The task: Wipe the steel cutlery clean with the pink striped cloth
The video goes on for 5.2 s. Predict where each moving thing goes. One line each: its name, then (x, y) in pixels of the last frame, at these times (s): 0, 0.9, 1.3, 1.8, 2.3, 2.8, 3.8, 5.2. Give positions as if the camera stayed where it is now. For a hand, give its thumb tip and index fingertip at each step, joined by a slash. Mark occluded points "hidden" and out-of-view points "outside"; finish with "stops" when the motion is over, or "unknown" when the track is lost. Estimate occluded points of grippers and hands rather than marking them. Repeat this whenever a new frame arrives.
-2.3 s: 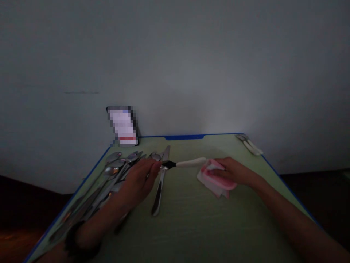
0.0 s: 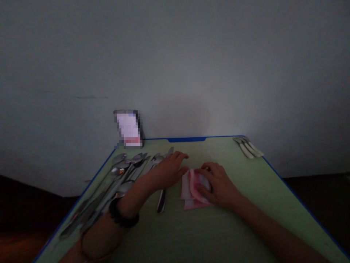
pink striped cloth: (196, 189) (183, 167) (183, 167) (183, 167) (183, 167) (183, 167) (183, 167) (197, 168)
long steel spoon: hidden hidden hidden hidden hidden hidden (107, 180) (151, 156)
left hand: (186, 168)/(190, 159) (115, 191)/(117, 180) (117, 206)/(119, 198) (137, 164)/(133, 165) (132, 176)/(127, 174) (132, 173)/(125, 177) (117, 174)/(115, 176) (156, 157)/(157, 161)
right hand: (200, 187)/(196, 172) (184, 164)/(183, 155) (185, 165)/(184, 156) (185, 165)/(184, 156) (184, 164)/(184, 156) (185, 164)/(184, 156) (185, 164)/(184, 157) (193, 173)/(198, 168)

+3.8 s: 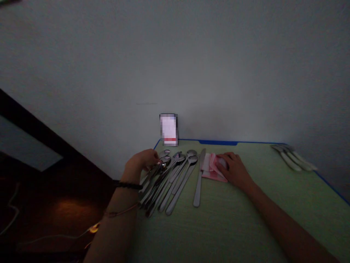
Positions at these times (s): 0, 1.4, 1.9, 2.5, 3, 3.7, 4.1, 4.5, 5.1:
pink striped cloth: (215, 167) (231, 169) (242, 173) (245, 129) (229, 155) (241, 167) (231, 147) (237, 143) (252, 177)
long steel spoon: (154, 168) (192, 151) (202, 152) (203, 151) (211, 152) (219, 155) (218, 150) (216, 150) (216, 153)
left hand: (161, 164)/(158, 166) (197, 152)/(196, 157) (205, 158)/(200, 163) (205, 155)/(199, 165) (213, 153)/(206, 163) (217, 155)/(210, 166) (220, 152)/(218, 161) (215, 154)/(213, 164) (208, 152)/(204, 160)
right hand: (219, 164)/(217, 157) (229, 173)/(233, 169) (246, 171)/(249, 170) (251, 135)/(252, 133) (225, 150)/(229, 131) (238, 153)/(235, 158) (240, 139)/(233, 146) (244, 132)/(239, 136) (244, 165)/(238, 168)

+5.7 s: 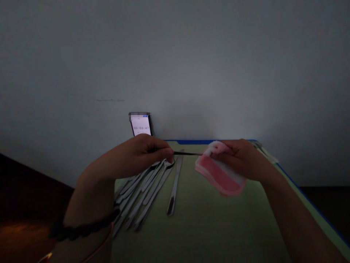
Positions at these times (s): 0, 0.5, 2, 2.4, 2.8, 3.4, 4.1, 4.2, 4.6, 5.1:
pink striped cloth: (220, 170) (222, 178) (215, 146) (219, 143) (220, 141) (213, 146) (225, 175) (232, 172) (228, 183) (229, 175)
long steel spoon: (184, 153) (185, 157) (193, 149) (213, 145) (212, 151) (212, 148) (204, 154) (202, 149) (216, 161) (228, 165)
left hand: (171, 154)/(170, 162) (174, 157)/(169, 168) (189, 148)/(183, 161) (208, 154)/(207, 162) (200, 170)/(200, 179) (198, 169)/(189, 175) (178, 130)/(179, 138) (173, 125)/(175, 134) (195, 131)/(196, 142) (203, 153)/(196, 158)
right hand: (215, 155)/(211, 160) (211, 165)/(213, 169) (225, 136)/(216, 139) (228, 135)/(216, 138) (229, 132)/(215, 131) (222, 135)/(208, 144) (214, 165)/(224, 172) (221, 161)/(229, 169) (214, 169)/(225, 175) (219, 163)/(223, 170)

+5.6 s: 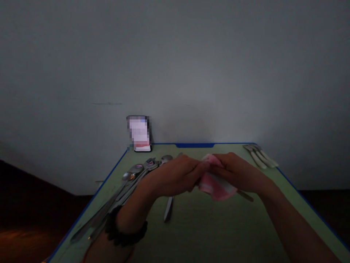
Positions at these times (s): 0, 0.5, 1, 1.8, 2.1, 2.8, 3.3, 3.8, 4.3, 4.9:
pink striped cloth: (217, 180) (200, 182) (221, 181) (206, 179) (210, 185) (236, 189) (236, 196) (237, 204) (203, 189) (214, 188)
long steel spoon: (223, 180) (213, 185) (207, 159) (210, 175) (213, 177) (195, 156) (198, 160) (229, 185) (214, 179) (220, 176)
left hand: (210, 166)/(195, 190) (193, 149)/(185, 165) (181, 143)/(175, 160) (198, 156)/(191, 174) (202, 162)/(193, 177) (161, 134)/(160, 144) (149, 143)/(153, 145) (200, 173)/(192, 183) (197, 153)/(189, 166) (203, 157)/(193, 167)
right hand: (207, 169)/(215, 176) (193, 165)/(197, 177) (211, 168)/(221, 177) (200, 160)/(200, 169) (200, 164)/(202, 173) (216, 167)/(219, 176) unknown

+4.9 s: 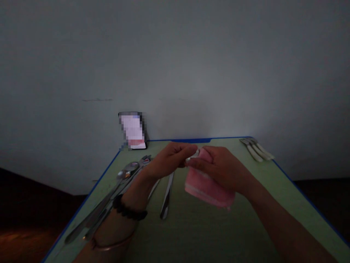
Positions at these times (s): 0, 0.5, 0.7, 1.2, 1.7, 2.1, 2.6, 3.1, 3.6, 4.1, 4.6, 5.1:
pink striped cloth: (208, 183) (218, 184) (219, 186) (202, 182) (226, 181) (230, 174) (226, 172) (197, 144) (198, 147) (188, 154) (201, 149) (223, 149)
long steel spoon: (215, 171) (218, 171) (219, 176) (209, 178) (189, 158) (198, 146) (200, 146) (186, 132) (191, 135) (195, 144) (189, 138) (198, 134)
left hand: (197, 152)/(187, 163) (190, 148)/(183, 162) (197, 158)/(187, 172) (196, 165)/(186, 178) unknown
right hand: (191, 161)/(199, 167) (198, 164)/(214, 171) (199, 158)/(212, 172) (196, 161)/(195, 173) (209, 165)/(210, 174) (218, 156)/(220, 164) (214, 154)/(220, 166) (190, 139)/(193, 147) (194, 138)/(197, 146) (181, 143)/(185, 150) (194, 141)/(198, 147) (209, 135)/(213, 146)

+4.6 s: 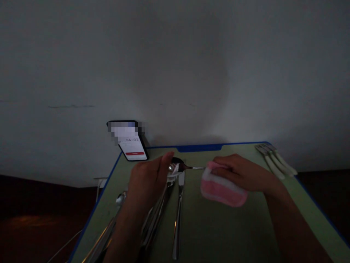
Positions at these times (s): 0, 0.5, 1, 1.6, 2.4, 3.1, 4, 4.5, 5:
pink striped cloth: (223, 186) (253, 189) (231, 195) (217, 202) (233, 198) (222, 206) (247, 212) (243, 210) (239, 210)
long steel spoon: (207, 169) (221, 169) (217, 174) (223, 186) (204, 169) (218, 184) (213, 191) (209, 192) (208, 192)
left hand: (171, 162)/(170, 174) (171, 168)/(173, 150) (183, 168)/(184, 156) (203, 182)/(199, 161) (179, 158)/(173, 153) (204, 177)/(200, 177) (202, 194)/(191, 207) (199, 192)/(188, 209) (199, 189)/(187, 209)
right hand: (214, 173)/(217, 177) (235, 166)/(236, 177) (218, 179)/(228, 184) (208, 184)/(209, 186) (222, 179)/(225, 184) (209, 186)/(212, 190) (225, 196)/(235, 201) (224, 197)/(231, 201) (218, 196)/(227, 200)

